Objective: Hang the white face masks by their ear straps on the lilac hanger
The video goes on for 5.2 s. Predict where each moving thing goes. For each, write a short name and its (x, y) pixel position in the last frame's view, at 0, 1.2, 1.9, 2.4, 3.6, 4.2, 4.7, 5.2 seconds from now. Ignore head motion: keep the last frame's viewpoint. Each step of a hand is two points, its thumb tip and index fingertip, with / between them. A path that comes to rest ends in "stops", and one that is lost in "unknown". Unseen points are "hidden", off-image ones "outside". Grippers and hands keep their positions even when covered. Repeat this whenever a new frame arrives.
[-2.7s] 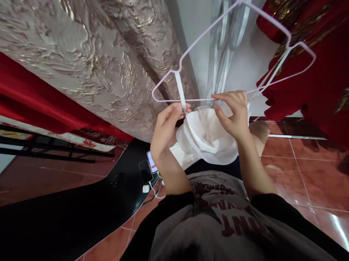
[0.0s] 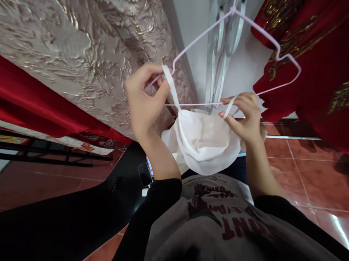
white fabric mask with straps: (206, 139) (216, 134) (206, 137) (199, 133) (211, 132) (208, 140) (201, 136) (200, 136)
left hand: (170, 79)/(169, 73) (166, 96)/(176, 103) (162, 101)/(167, 100) (121, 95)/(115, 83) (169, 97)/(170, 102) (176, 100)/(173, 100) (145, 94)/(121, 90) (149, 95)/(117, 80)
right hand: (219, 114)/(221, 105) (260, 81)/(275, 63) (213, 111)/(209, 101) (214, 113)/(210, 101) (279, 70)/(306, 47) (221, 104)/(218, 104) (227, 105)/(223, 107) (224, 108)/(221, 107)

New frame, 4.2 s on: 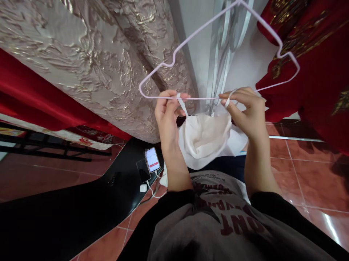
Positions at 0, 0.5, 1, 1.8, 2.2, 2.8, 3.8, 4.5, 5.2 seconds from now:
lilac plastic hanger: (226, 57) (233, 59) (233, 59) (231, 59) (233, 58) (231, 57) (234, 59) (216, 54) (220, 58)
white fabric mask with straps: (207, 138) (201, 134) (200, 134) (206, 135) (222, 131) (211, 134) (198, 130) (209, 132) (215, 129)
left hand: (176, 95)/(173, 95) (144, 88)/(118, 82) (148, 89)/(113, 72) (160, 88)/(172, 97) (164, 88)/(173, 97) (173, 90)/(170, 95) (132, 83)/(136, 76) (167, 87)/(175, 96) (168, 88)/(175, 96)
right hand: (223, 101)/(220, 101) (229, 102)/(224, 104) (225, 105)/(222, 104) (216, 110)/(216, 102) (297, 94)/(323, 73) (261, 81)/(285, 46) (216, 110)/(212, 100) (248, 105)/(259, 100) (296, 71)/(324, 46)

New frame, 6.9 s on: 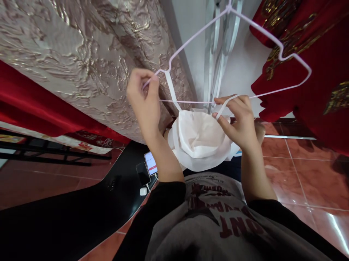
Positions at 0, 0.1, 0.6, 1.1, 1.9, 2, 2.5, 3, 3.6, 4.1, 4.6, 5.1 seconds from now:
lilac plastic hanger: (228, 62) (227, 62) (224, 59) (220, 63) (230, 61) (228, 62) (224, 63) (216, 61) (220, 64) (220, 63) (224, 64) (232, 62)
white fabric mask with straps: (202, 138) (201, 138) (222, 133) (209, 137) (205, 134) (204, 136) (194, 132) (206, 135) (211, 131) (203, 137) (191, 141) (203, 140)
left hand: (156, 77)/(158, 83) (150, 85)/(153, 88) (155, 94)/(167, 98) (155, 93)/(165, 102) (187, 109)/(186, 112) (187, 110)/(186, 110) (153, 93)/(161, 94) (167, 92)/(171, 101) (170, 96)/(171, 101) (176, 98)/(175, 101) (137, 105)/(129, 99) (164, 71)/(161, 84)
right hand: (213, 115)/(212, 103) (211, 115)/(210, 102) (318, 92)/(312, 85) (261, 77)/(274, 60) (210, 108)/(207, 102) (210, 107)/(208, 103) (209, 114)/(205, 105) (243, 106)/(245, 104) (308, 50)/(336, 35) (209, 110)/(209, 105) (212, 112)/(211, 107) (216, 111)/(215, 109)

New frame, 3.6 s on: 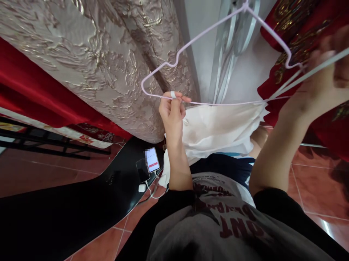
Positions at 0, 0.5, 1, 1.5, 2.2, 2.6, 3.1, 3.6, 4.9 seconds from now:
lilac plastic hanger: (233, 64) (233, 62) (237, 64) (246, 63) (239, 64) (239, 61) (234, 63) (238, 62) (228, 61)
white fabric mask with straps: (218, 130) (209, 137) (197, 140) (209, 139) (222, 136) (221, 136) (210, 136) (210, 137) (214, 135)
left hand: (178, 93)/(180, 98) (184, 96)/(184, 99) (146, 100)/(139, 93) (175, 68)/(172, 80) (164, 88)/(171, 98) (173, 90)/(166, 95) (180, 96)/(175, 97) (169, 92)/(181, 101) (177, 89)/(182, 96)
right hand: (325, 55)/outside (218, 109)/(218, 105) (221, 112)/(220, 107) (224, 112)/(223, 109) (305, 94)/(316, 82) (282, 74)/(293, 60) (225, 109)/(222, 97) (220, 112)/(216, 106) (252, 108)/(254, 106)

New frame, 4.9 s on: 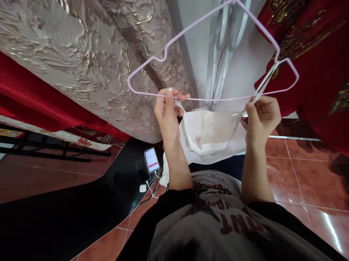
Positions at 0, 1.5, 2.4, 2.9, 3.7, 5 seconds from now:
lilac plastic hanger: (221, 57) (232, 58) (231, 57) (230, 57) (232, 58) (224, 56)
white fabric mask with straps: (210, 133) (197, 136) (208, 135) (222, 132) (208, 137) (210, 131)
left hand: (170, 87)/(176, 94) (153, 85)/(145, 73) (175, 88)/(180, 95) (169, 87)/(175, 95) (172, 99)/(181, 102) (172, 90)/(177, 98)
right hand: (247, 105)/(250, 102) (220, 111)/(219, 104) (240, 106)/(246, 92) (284, 69)/(292, 58) (219, 109)/(214, 110) (273, 69)/(276, 54)

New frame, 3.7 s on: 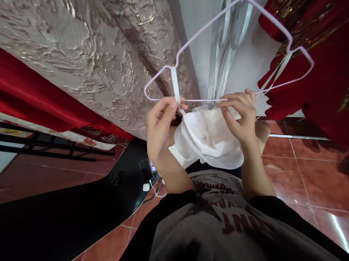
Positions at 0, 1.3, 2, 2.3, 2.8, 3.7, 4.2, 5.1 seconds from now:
lilac plastic hanger: (234, 57) (226, 55) (224, 56) (231, 56) (240, 56) (237, 54) (229, 56) (225, 56)
white fabric mask with straps: (210, 136) (213, 130) (206, 133) (198, 130) (210, 136) (233, 129) (206, 131) (199, 130)
left hand: (175, 98)/(183, 101) (174, 90)/(179, 97) (179, 96)/(180, 97) (148, 101)/(142, 98) (178, 57)/(174, 80) (170, 84)/(172, 92) (178, 92)/(177, 94) (159, 92)/(166, 93)
right hand: (221, 108)/(217, 109) (276, 66)/(279, 51) (217, 105)/(215, 99) (223, 107)/(221, 101) (226, 109)/(226, 104) (305, 62)/(306, 53) (215, 107)/(211, 98) (213, 113)/(208, 100)

